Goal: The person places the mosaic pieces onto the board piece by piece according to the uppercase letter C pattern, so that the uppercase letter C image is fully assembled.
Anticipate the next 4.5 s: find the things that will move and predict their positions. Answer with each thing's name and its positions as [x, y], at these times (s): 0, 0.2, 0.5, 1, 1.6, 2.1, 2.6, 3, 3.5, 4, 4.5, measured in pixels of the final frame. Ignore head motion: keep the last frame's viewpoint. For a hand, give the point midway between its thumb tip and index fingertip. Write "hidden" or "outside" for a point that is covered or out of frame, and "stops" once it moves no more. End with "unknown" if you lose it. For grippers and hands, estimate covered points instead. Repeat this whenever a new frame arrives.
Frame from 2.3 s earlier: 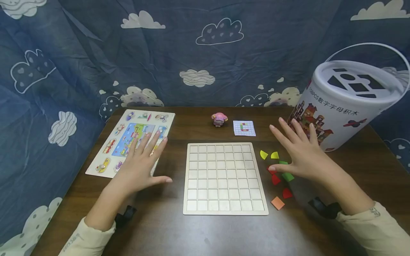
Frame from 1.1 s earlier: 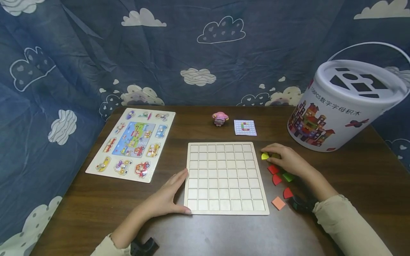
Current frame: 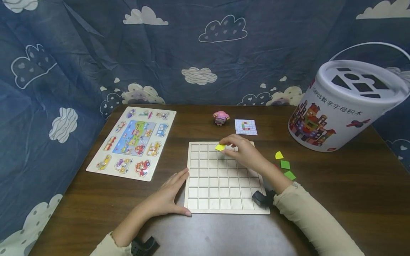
yellow quarter-circle tile: [220, 148] [215, 151] [213, 155] stops
red square tile: [274, 169] [274, 169] [274, 169] [274, 169] [274, 169] [274, 169] [273, 168] [268, 160] [238, 145] [225, 152] [223, 155]
right hand: [227, 148] [221, 152] [219, 154] [219, 156] [242, 150] [274, 164] [277, 167] [271, 160] [243, 146] [230, 152] [229, 154]

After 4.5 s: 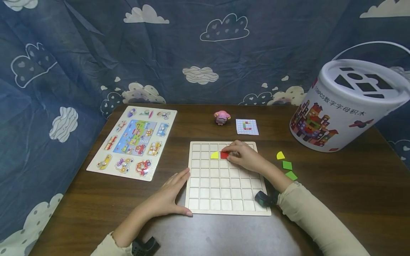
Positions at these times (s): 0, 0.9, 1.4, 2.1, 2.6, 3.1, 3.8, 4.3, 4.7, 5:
yellow quarter-circle tile: [281, 156] [281, 156] [280, 156] [271, 159] [257, 148] [234, 150] [232, 155] stops
right hand: [230, 154] [263, 147] [281, 154] [274, 158] [261, 149] [238, 150] [238, 155] [249, 150] [278, 156] [289, 171]

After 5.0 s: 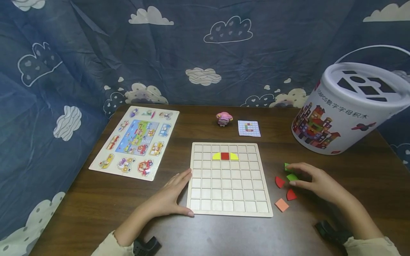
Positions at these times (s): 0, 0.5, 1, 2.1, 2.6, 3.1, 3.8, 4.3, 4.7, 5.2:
green square tile: [292, 178] [293, 181] [272, 171] [218, 165] stops
green square tile: [288, 166] [288, 166] [288, 166] [288, 166] [288, 166] [288, 166] [288, 166] [285, 166] [259, 165] [226, 174]
right hand: [291, 173] [295, 180] [274, 171] [223, 165] [222, 164] [242, 160] [290, 165] [288, 165] [263, 165] [231, 174]

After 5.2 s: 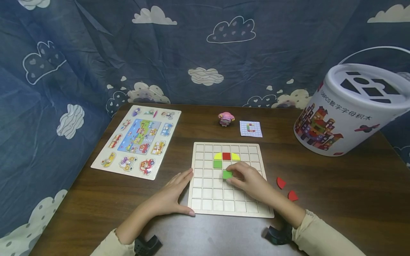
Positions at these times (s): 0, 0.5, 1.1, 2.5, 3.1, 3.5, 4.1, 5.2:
green square tile: [227, 174] [219, 173] stops
red quarter-circle tile: [281, 183] [281, 183] [281, 183] [281, 181] [259, 176] [229, 180] [218, 182] [219, 183]
right hand: [232, 175] [224, 173] [223, 173] [284, 182] [264, 177] [234, 182] [222, 182] [260, 185]

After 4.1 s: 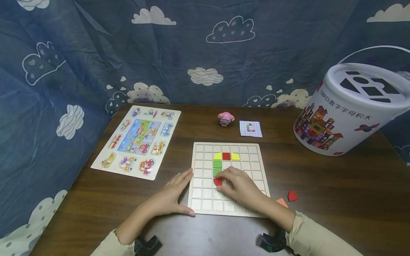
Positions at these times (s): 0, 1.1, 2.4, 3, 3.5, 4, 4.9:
orange square tile: [282, 203] hidden [264, 192] [233, 185] [229, 182] stops
right hand: [222, 182] [260, 184] [266, 191] [236, 185] [232, 181] [237, 178] [291, 194]

